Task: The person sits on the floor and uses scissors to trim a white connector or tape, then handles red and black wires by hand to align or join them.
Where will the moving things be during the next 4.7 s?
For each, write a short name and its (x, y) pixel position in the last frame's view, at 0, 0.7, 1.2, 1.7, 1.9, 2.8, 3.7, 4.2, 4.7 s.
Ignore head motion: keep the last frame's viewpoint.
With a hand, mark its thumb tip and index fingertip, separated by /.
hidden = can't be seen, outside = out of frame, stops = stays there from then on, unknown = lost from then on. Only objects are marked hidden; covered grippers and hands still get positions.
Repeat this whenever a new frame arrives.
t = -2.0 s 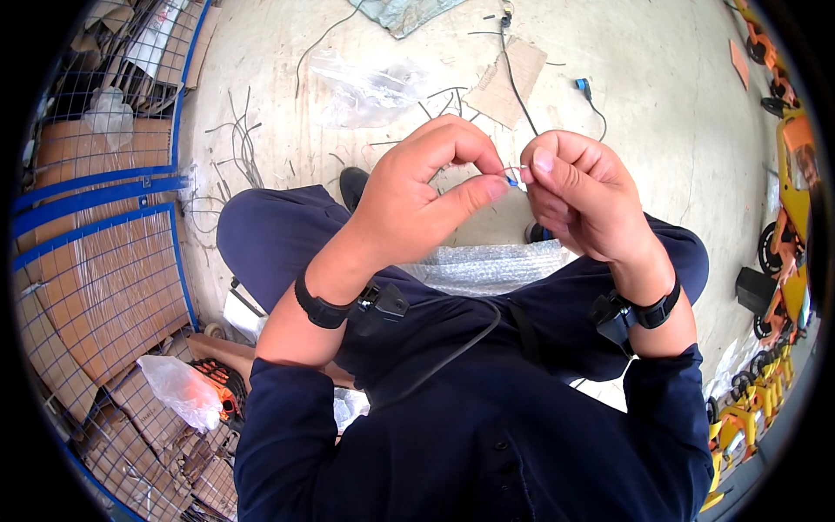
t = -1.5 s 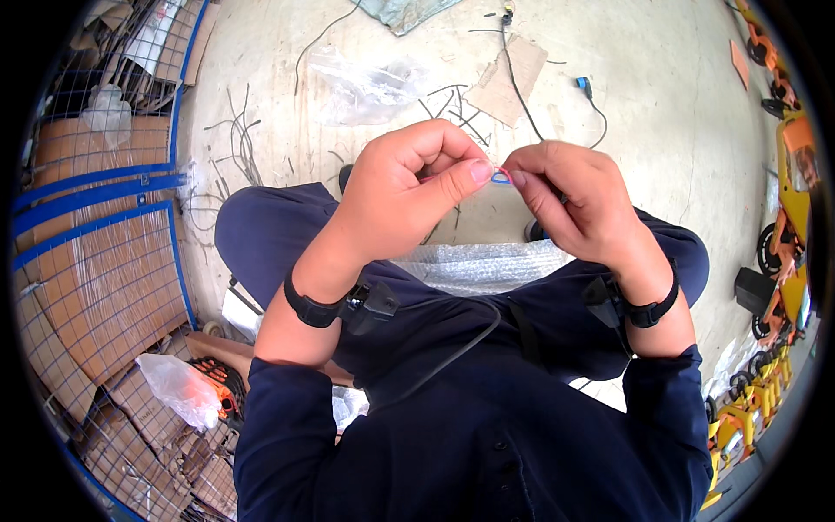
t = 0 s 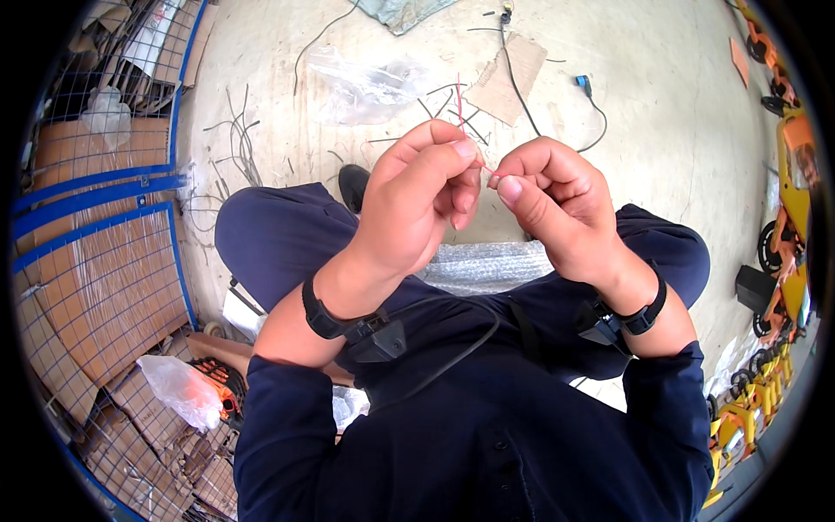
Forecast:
thin red wire with stripped end: (480, 162) (500, 175) (501, 209) (501, 223) (503, 207) (500, 162) (499, 158) (504, 205) (506, 215)
left hand: (459, 140)/(469, 152) (518, 196)/(494, 166) (495, 205)/(482, 215) (481, 188)/(468, 242) (478, 171)/(473, 232) (484, 158)/(493, 131) (487, 165)/(465, 162) (494, 213)/(484, 201) (497, 201)/(487, 211)
right hand: (507, 185)/(493, 185) (514, 183)/(507, 186) (517, 223)/(504, 232) (536, 237)/(519, 259) (542, 221)/(526, 244) (527, 172)/(515, 175) (528, 172)/(511, 180) (507, 214)/(497, 225) (530, 218)/(515, 232)

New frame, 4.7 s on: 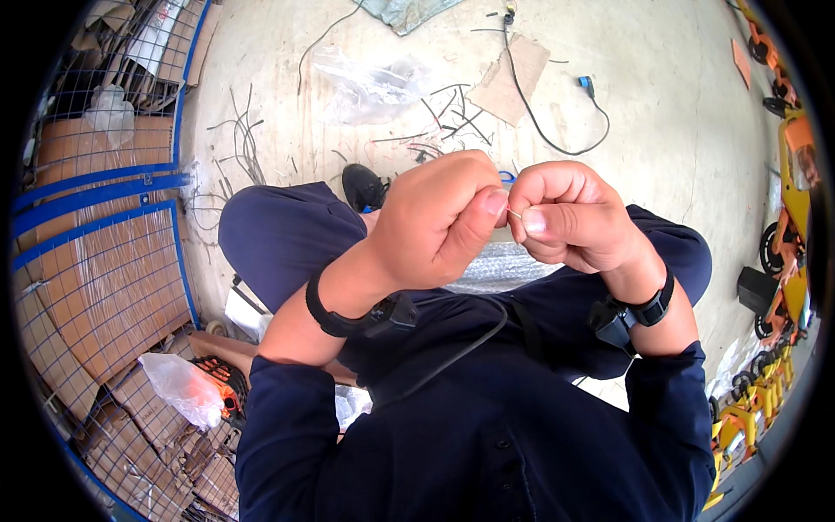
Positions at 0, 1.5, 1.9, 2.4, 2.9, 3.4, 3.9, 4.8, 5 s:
thin red wire with stripped end: (510, 211) (519, 175) (533, 171) (514, 172) (504, 176) (522, 193) (507, 177) (518, 225) (520, 226)
left hand: (500, 197)/(491, 208) (492, 170)/(493, 118) (499, 180)/(502, 161) (482, 176)/(484, 175) (477, 152)/(475, 150) (414, 107)/(422, 111) (531, 223)/(489, 187) (497, 200)/(491, 232) (487, 197)/(491, 235)
right hand: (533, 214)/(519, 228) (556, 184)/(542, 203) (562, 154)/(542, 176) (519, 178)/(507, 159) (524, 196)/(510, 210) (536, 199)/(522, 222) (515, 194)/(506, 201) (544, 238)/(519, 252) (554, 242)/(524, 257)

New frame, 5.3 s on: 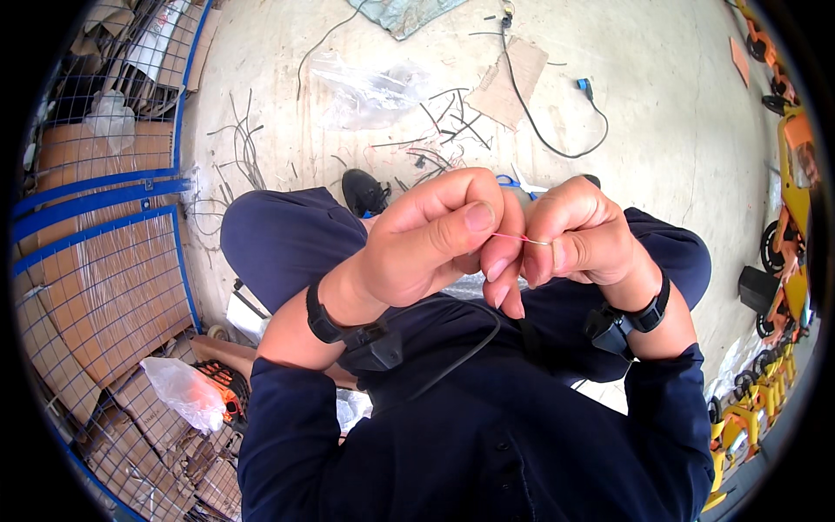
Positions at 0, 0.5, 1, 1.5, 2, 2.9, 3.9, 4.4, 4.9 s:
thin red wire with stripped end: (517, 238) (529, 195) (532, 184) (509, 151) (514, 205) (540, 188) (511, 176) (506, 234) (514, 237)
left hand: (476, 199)/(481, 242) (513, 234)/(508, 143) (509, 198)/(512, 169) (485, 171)/(485, 165) (481, 187)/(476, 183) (481, 184)/(463, 148) (513, 208)/(478, 184) (504, 219)/(488, 233) (493, 197)/(491, 253)
right hand: (560, 258)/(547, 280) (573, 196)/(549, 230) (558, 165)/(532, 206) (526, 157)/(513, 161) (530, 203)/(517, 203) (553, 183)/(541, 198) (523, 197)/(518, 196) (520, 251)/(514, 247) (542, 261)/(529, 259)

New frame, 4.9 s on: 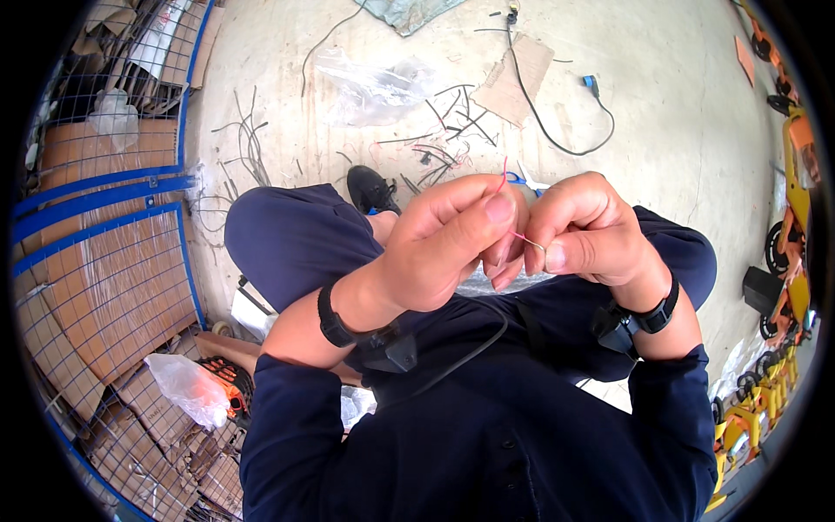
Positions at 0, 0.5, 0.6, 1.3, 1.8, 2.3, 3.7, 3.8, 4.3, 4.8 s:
thin red wire with stripped end: (521, 236) (548, 227) (539, 218) (540, 211) (528, 204) (522, 212) (508, 206) (507, 205) (516, 205) (511, 221)
left hand: (499, 195)/(497, 252) (485, 198)/(506, 210) (498, 202)/(515, 164) (509, 214)/(520, 175) (505, 206)/(512, 191) (499, 209)/(503, 197) (493, 203)/(494, 192) (488, 203)/(494, 192) (494, 207)/(499, 197) (499, 214)/(496, 202)
right hand: (549, 260)/(536, 258) (568, 249)/(551, 245) (571, 241)/(553, 239) (560, 226)/(549, 224) (553, 223)/(534, 221) (542, 223)/(524, 225) (524, 219)/(504, 216) (528, 217)/(504, 215) (529, 206)/(512, 205) (525, 225)/(512, 224)

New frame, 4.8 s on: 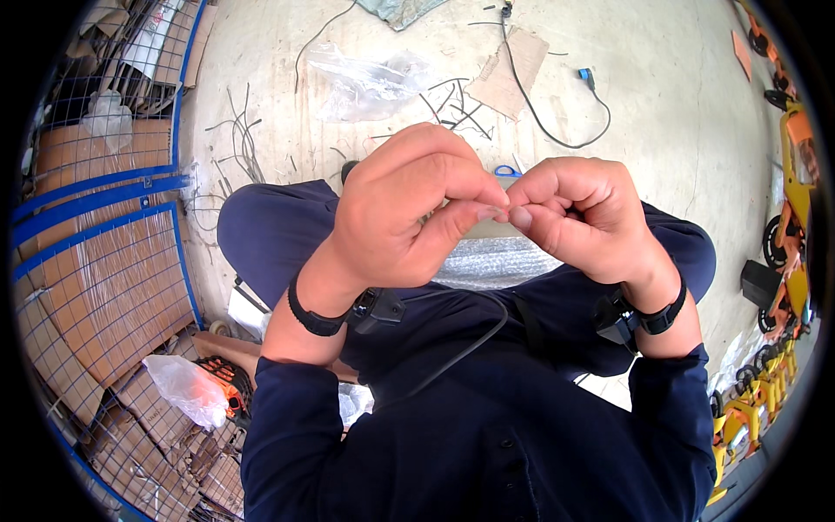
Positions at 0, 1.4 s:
thin red wire with stripped end: (506, 213) (498, 187)
left hand: (494, 206)/(490, 194) (479, 180)/(479, 172)
right hand: (521, 218)/(507, 216) (516, 200)/(496, 200)

